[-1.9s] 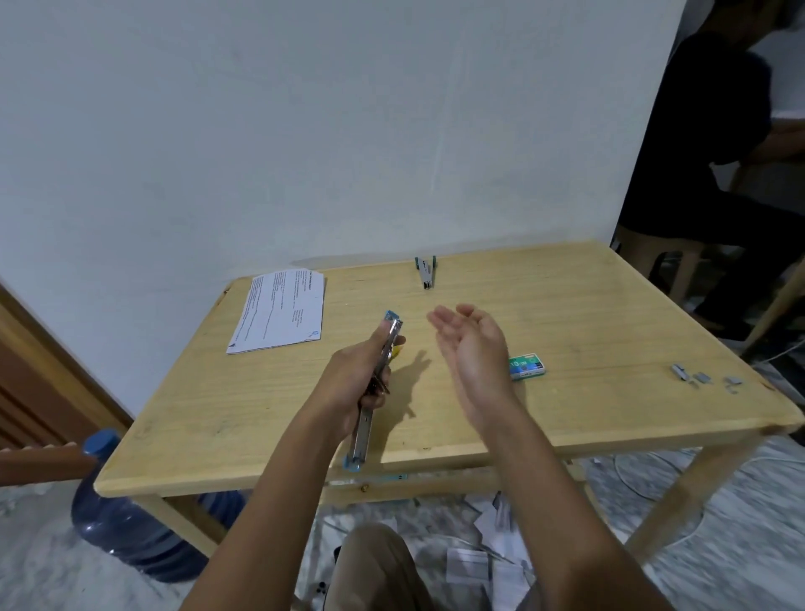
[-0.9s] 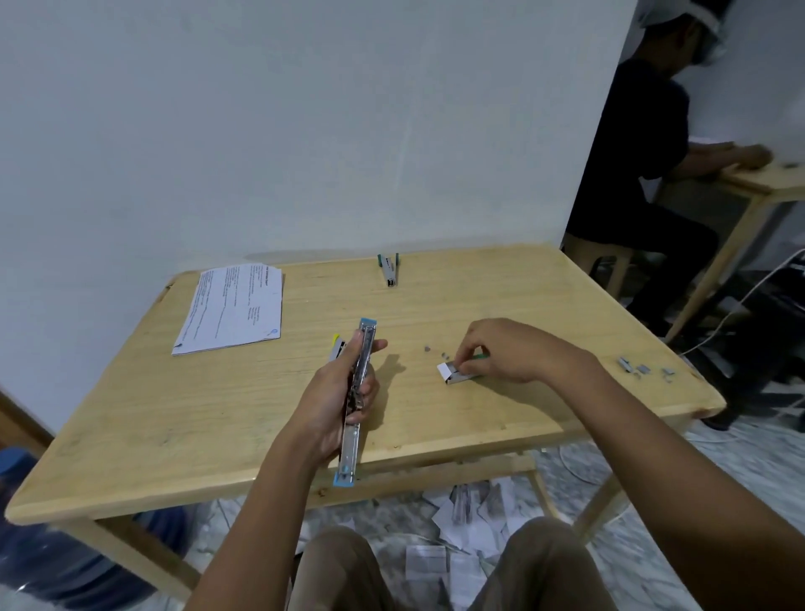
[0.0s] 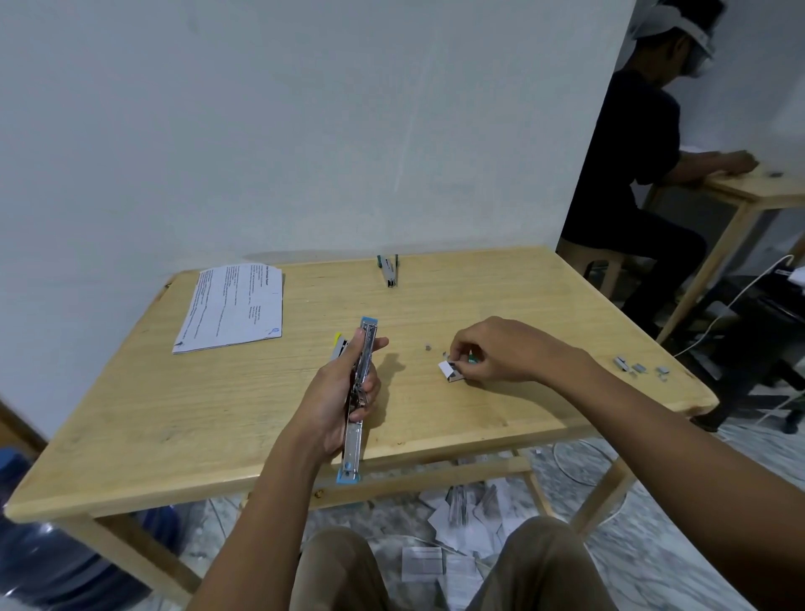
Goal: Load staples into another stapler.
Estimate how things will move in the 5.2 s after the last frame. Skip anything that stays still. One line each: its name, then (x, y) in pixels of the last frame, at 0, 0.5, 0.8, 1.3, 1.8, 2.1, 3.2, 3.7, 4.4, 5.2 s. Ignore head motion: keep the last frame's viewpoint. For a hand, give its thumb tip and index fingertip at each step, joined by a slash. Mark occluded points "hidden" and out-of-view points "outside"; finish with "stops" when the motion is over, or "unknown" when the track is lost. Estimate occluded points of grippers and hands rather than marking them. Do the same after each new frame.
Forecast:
strip of staples: hidden hidden hidden hidden hidden hidden hidden hidden (415, 335) (364, 358)
left hand: (364, 329)/(389, 344) (362, 330)/(389, 344) (363, 330)/(390, 343) (363, 329)/(390, 343) (363, 329)/(391, 345) (363, 330)/(390, 344) (364, 330)/(392, 345) (365, 330)/(391, 345) (365, 330)/(393, 345) (367, 331)/(383, 360)
right hand: (457, 365)/(454, 364) (458, 361)/(448, 360) (457, 360)/(451, 360) (459, 355)/(455, 355) (454, 375)/(448, 369) (450, 363)/(449, 359) (448, 364)/(453, 362) (451, 354)/(459, 359) (419, 322)/(418, 333) (366, 351)/(369, 357)

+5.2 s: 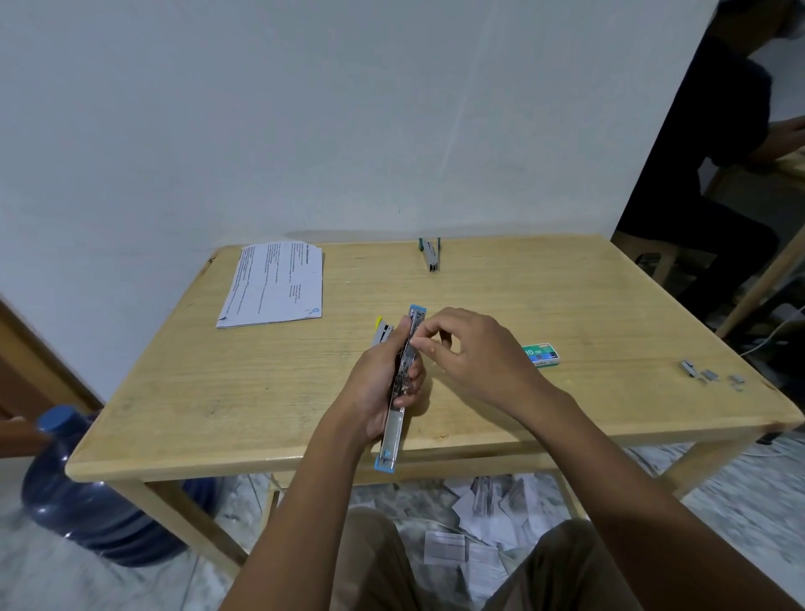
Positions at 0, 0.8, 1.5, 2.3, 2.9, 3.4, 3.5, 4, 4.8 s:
blue-tipped metal stapler: (400, 387) (401, 386) (403, 385) (404, 385) (404, 386) (405, 387) (405, 387) (403, 385) (432, 357)
left hand: (413, 317)/(428, 349) (413, 324)/(434, 340) (412, 333)/(427, 344) (412, 331)/(429, 352) (413, 333)/(434, 345) (413, 333)/(434, 346) (413, 333)/(435, 343) (402, 331)/(429, 338) (423, 340)/(447, 358)
right hand: (413, 338)/(416, 345) (417, 366)/(404, 366) (428, 334)/(425, 321) (424, 344)/(421, 336) (420, 343)/(414, 338) (419, 348)/(412, 345) (421, 346)/(414, 338) (410, 415)/(406, 391) (447, 327)/(442, 308)

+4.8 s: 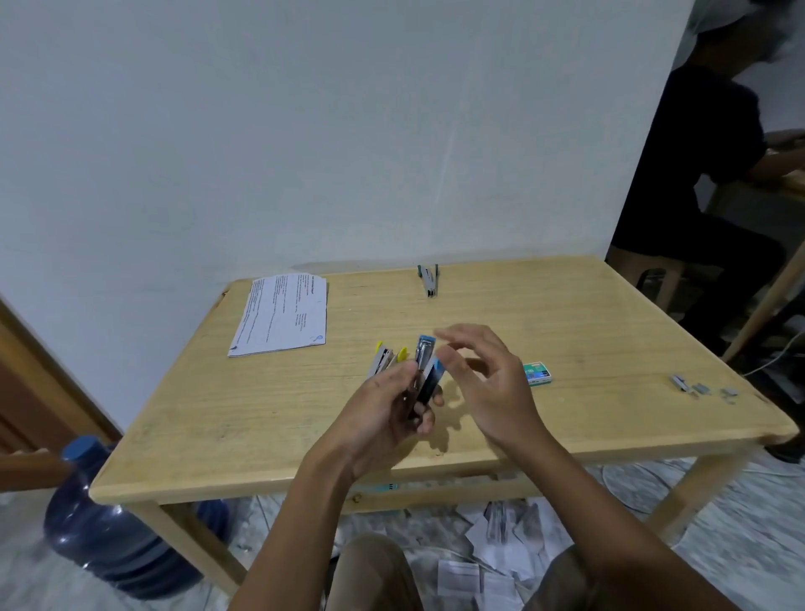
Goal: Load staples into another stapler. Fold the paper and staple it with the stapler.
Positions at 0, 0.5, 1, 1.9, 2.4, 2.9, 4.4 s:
blue-tipped metal stapler: (423, 378) (409, 391) (426, 352) (437, 330) (464, 298) (519, 306) (503, 352)
printed white paper: (282, 314) (282, 314) (282, 314) (270, 298) (374, 284) (407, 302) (415, 310)
left hand: (415, 362)/(438, 378) (406, 366)/(435, 380) (294, 312)/(290, 318) (249, 310)/(247, 301) (328, 315)/(337, 298) (366, 306)/(389, 296) (380, 316)/(384, 313)
right hand: (432, 349)/(429, 332) (417, 337)/(398, 358) (411, 296)/(400, 335) (401, 308)/(416, 337) (427, 276)/(426, 276) (492, 307)/(471, 291) (465, 327)/(470, 342)

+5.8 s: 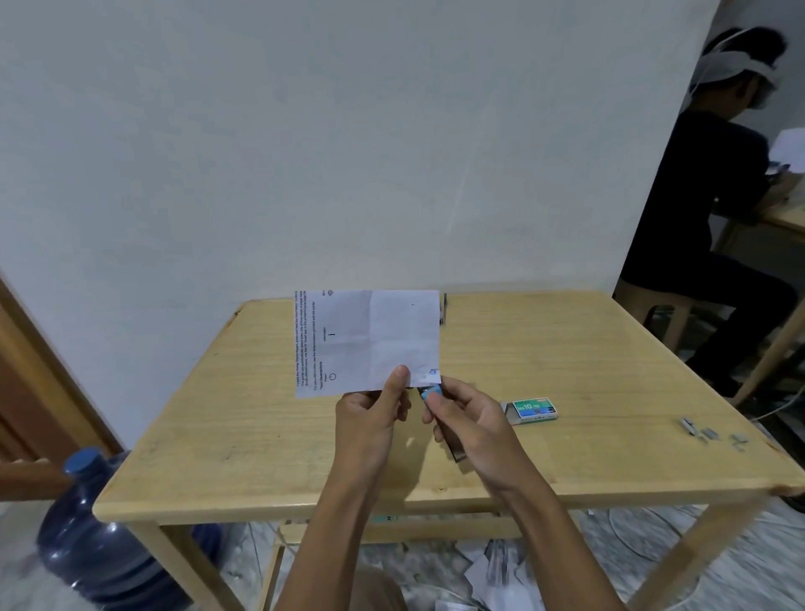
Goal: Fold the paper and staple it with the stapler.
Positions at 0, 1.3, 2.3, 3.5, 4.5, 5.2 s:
blue-tipped metal stapler: (445, 422) (449, 426) (442, 420) (463, 392) (471, 398) (409, 323)
printed white paper: (369, 340) (366, 347) (384, 344) (372, 348) (295, 358) (294, 337)
left hand: (408, 365)/(412, 407) (396, 373)/(393, 411) (407, 380)/(399, 413) (390, 373)/(398, 385) (314, 373)/(296, 385) (314, 352)/(301, 361)
right hand: (421, 393)/(415, 381) (433, 401)/(430, 381) (424, 393)/(415, 381) (436, 353)/(425, 359) (448, 374)/(446, 357) (406, 324)/(420, 330)

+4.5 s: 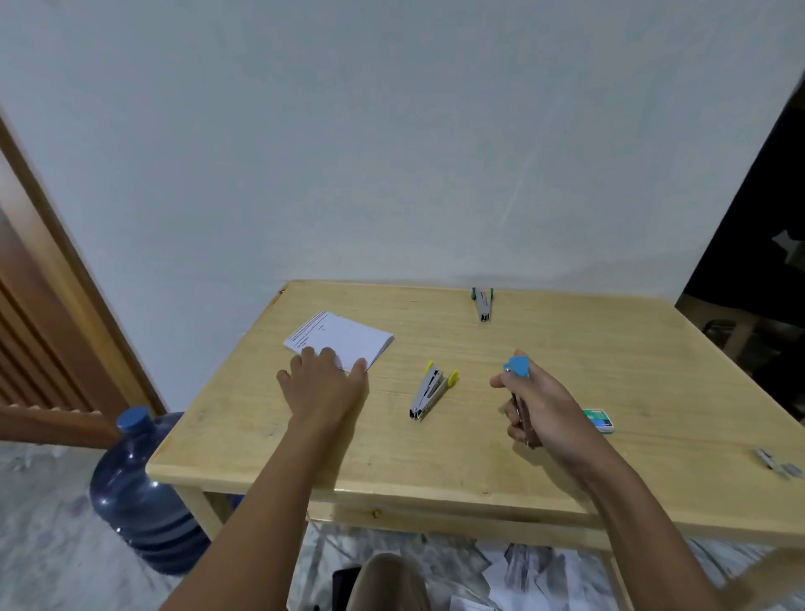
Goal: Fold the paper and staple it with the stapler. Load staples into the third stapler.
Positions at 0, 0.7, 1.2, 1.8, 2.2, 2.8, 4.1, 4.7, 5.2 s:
blue-tipped metal stapler: (522, 401) (455, 317) (456, 317) (447, 297) stops
printed white paper: (340, 341) (340, 322) stops
yellow-tipped metal stapler: (430, 392) (430, 392) (430, 392) (430, 392) (430, 392) (440, 379) (452, 395) (445, 389) (460, 430)
left hand: (357, 358)/(337, 368) (358, 337)/(343, 345) (340, 345)/(348, 342) (358, 341)/(345, 344) (376, 343)/(363, 340) (441, 385)/(456, 381) (443, 395)/(455, 380) (417, 376)/(419, 374) (454, 381)/(475, 414)
right hand: (500, 373)/(496, 356) (450, 317)/(465, 324) (460, 333)/(459, 325) (448, 306)/(457, 297) (436, 373)/(449, 362) (457, 368)/(463, 363) (453, 380)/(447, 376) (500, 369)/(481, 362) (468, 357)/(458, 361)

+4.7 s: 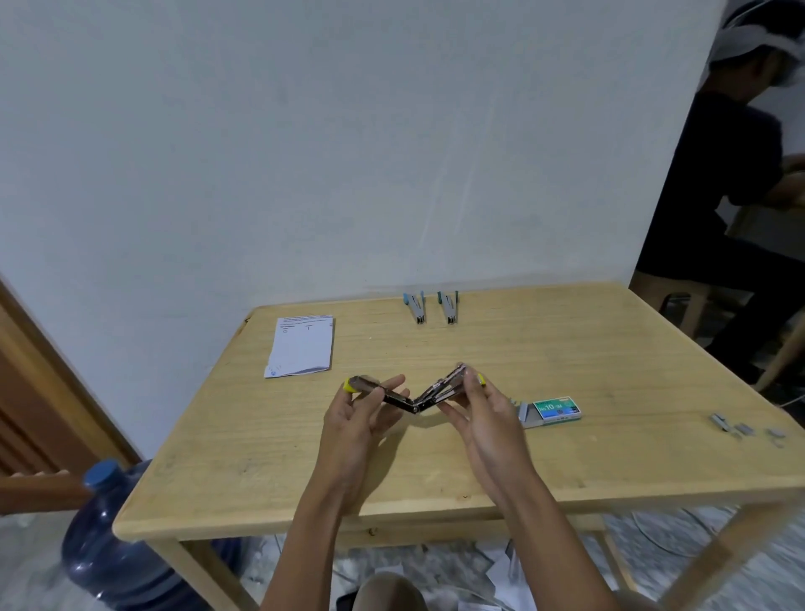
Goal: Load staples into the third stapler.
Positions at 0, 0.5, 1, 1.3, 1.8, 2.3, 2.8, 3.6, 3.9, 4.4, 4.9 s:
yellow-tipped metal stapler: (416, 399) (433, 439) (414, 439) (413, 442) (412, 442) (418, 441) (412, 437) (459, 389) (424, 419) (422, 428) (421, 430)
left hand: (386, 390)/(389, 388) (421, 391)/(445, 421) (423, 391)/(432, 421) (420, 390)/(419, 441) (415, 393)/(421, 436) (421, 391)/(432, 437) (414, 391)/(441, 414) (461, 384)/(446, 396) (435, 366)/(443, 397) (433, 382)/(443, 411) (433, 386)/(443, 416)
right hand: (466, 372)/(448, 368) (433, 365)/(423, 371) (430, 381)/(423, 366) (428, 382)/(426, 378) (427, 404)/(425, 404) (436, 398)/(429, 392) (425, 420)/(421, 419) (442, 396)/(434, 389) (489, 375)/(468, 379) (476, 355)/(476, 381) (492, 353)/(483, 365)

